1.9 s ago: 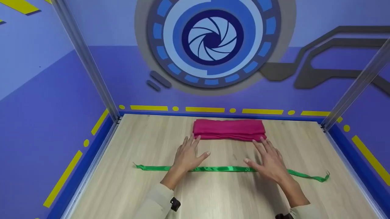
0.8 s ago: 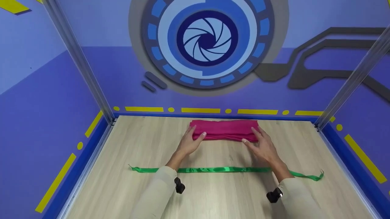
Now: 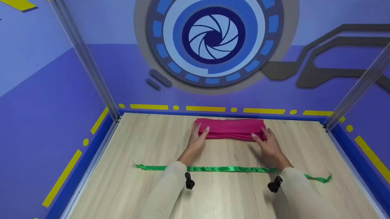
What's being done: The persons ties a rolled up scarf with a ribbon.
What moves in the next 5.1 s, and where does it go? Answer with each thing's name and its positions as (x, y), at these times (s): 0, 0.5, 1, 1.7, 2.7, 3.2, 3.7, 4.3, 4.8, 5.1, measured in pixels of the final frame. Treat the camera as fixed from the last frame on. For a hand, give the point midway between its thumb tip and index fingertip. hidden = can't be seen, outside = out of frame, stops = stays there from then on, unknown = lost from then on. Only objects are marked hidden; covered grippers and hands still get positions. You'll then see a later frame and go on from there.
rolled pink scarf: (230, 129) (230, 129) (230, 131) (230, 136) (229, 141) stops
left hand: (206, 128) (207, 133) (207, 142) (206, 148) (203, 153) stops

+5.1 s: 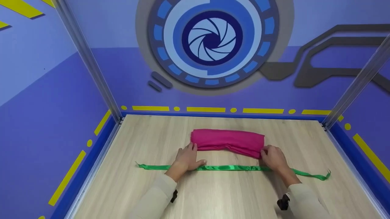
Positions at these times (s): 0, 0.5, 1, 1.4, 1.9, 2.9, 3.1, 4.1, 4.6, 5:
left hand: (203, 154) (203, 155) (202, 152) (196, 140) stops

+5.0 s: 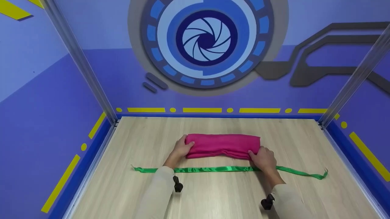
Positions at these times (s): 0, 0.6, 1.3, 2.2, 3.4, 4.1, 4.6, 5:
rolled pink scarf: (223, 145) (222, 147) (225, 147) (230, 155) (233, 166) stops
left hand: (194, 141) (194, 143) (195, 141) (206, 162) (213, 182) (209, 177) (211, 176) (212, 176)
right hand: (256, 155) (257, 152) (262, 141) (263, 136) (258, 141) (261, 151) (256, 152) (256, 150)

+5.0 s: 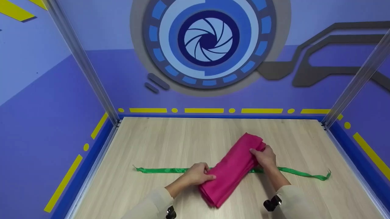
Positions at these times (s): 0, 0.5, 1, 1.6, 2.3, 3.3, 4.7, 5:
left hand: (214, 177) (215, 178) (220, 180) (228, 193) (229, 198) (226, 200) (210, 166) (207, 166)
right hand: (258, 151) (259, 148) (255, 141) (245, 139) (237, 141) (237, 146) (246, 156) (248, 159)

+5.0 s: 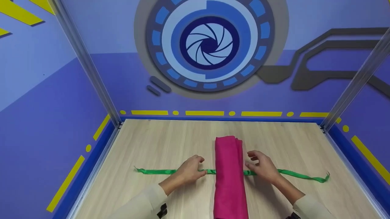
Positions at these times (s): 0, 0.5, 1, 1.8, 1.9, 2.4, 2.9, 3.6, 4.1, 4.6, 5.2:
left hand: (207, 168) (201, 170) (197, 176) (201, 173) stops
right hand: (248, 160) (253, 164) (257, 174) stops

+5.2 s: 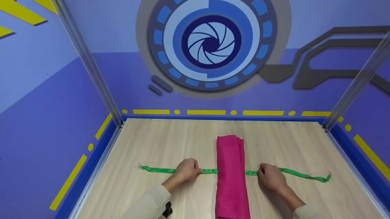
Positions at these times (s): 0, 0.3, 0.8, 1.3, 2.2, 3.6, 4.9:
green satin ribbon: (214, 171) (214, 169) (215, 162) (218, 160) (234, 151) (229, 157) (229, 158)
left hand: (201, 172) (205, 164) (212, 155) (223, 153) (236, 158) (233, 163) (227, 153)
right hand: (261, 174) (260, 170) (255, 161) (248, 157) (237, 152) (235, 163) (234, 164)

